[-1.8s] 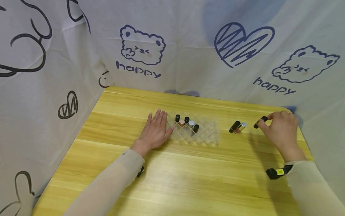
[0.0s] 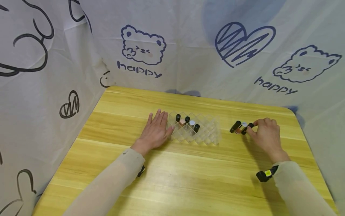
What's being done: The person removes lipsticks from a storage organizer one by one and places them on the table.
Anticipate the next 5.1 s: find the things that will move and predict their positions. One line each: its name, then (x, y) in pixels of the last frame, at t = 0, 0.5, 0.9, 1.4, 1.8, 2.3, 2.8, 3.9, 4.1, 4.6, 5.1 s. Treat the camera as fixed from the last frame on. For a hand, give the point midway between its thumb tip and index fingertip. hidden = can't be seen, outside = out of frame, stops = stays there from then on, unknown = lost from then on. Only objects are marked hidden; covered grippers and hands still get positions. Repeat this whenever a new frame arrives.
right hand: (247, 126) (247, 126) (247, 125) (246, 121) (236, 118) (213, 117) (198, 124) (196, 127) (196, 127) (195, 126) (198, 121)

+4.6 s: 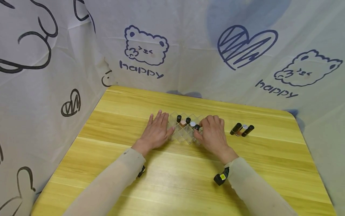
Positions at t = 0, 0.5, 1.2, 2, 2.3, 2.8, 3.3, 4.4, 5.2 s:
black lipstick: (196, 128) (200, 124) (217, 123) (265, 118) (271, 124) (262, 130) (256, 131) stops
right hand: (196, 127) (199, 122) (217, 120) (266, 116) (270, 121) (262, 126) (256, 128) (254, 129) (254, 126)

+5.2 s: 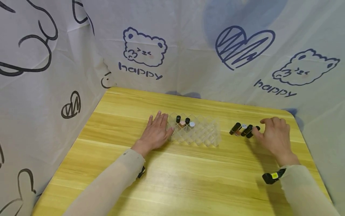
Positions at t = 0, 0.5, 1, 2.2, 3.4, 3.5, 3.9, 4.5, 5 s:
right hand: (252, 125) (232, 120) (208, 124) (190, 124) (190, 124) (190, 124) (191, 124) stops

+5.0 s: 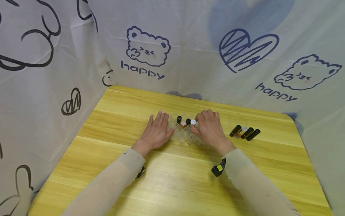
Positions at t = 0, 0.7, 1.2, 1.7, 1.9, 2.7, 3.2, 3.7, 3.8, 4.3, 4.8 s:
pale gold lipstick with white top: (193, 124) (199, 120) (215, 120) (233, 129) (239, 131) (236, 139) stops
right hand: (192, 122) (200, 117) (216, 118) (234, 125) (238, 129) (237, 135) (236, 135) (235, 135) (235, 135) (220, 124) (199, 121)

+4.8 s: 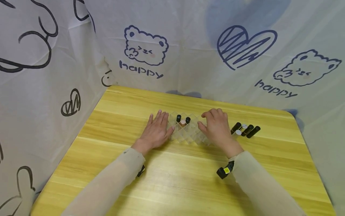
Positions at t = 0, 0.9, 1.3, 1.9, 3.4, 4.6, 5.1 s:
black lipstick: (188, 121) (187, 121) (188, 120) (189, 118) (244, 123) (244, 137) (244, 137)
right hand: (198, 119) (187, 120) (186, 121) (188, 116) (242, 122) (243, 135) (243, 134)

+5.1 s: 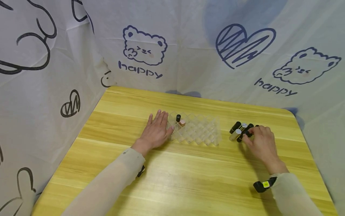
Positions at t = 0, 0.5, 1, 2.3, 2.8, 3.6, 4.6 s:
right hand: (243, 133) (242, 133) (242, 127) (198, 122) (189, 123) (181, 123) (184, 117)

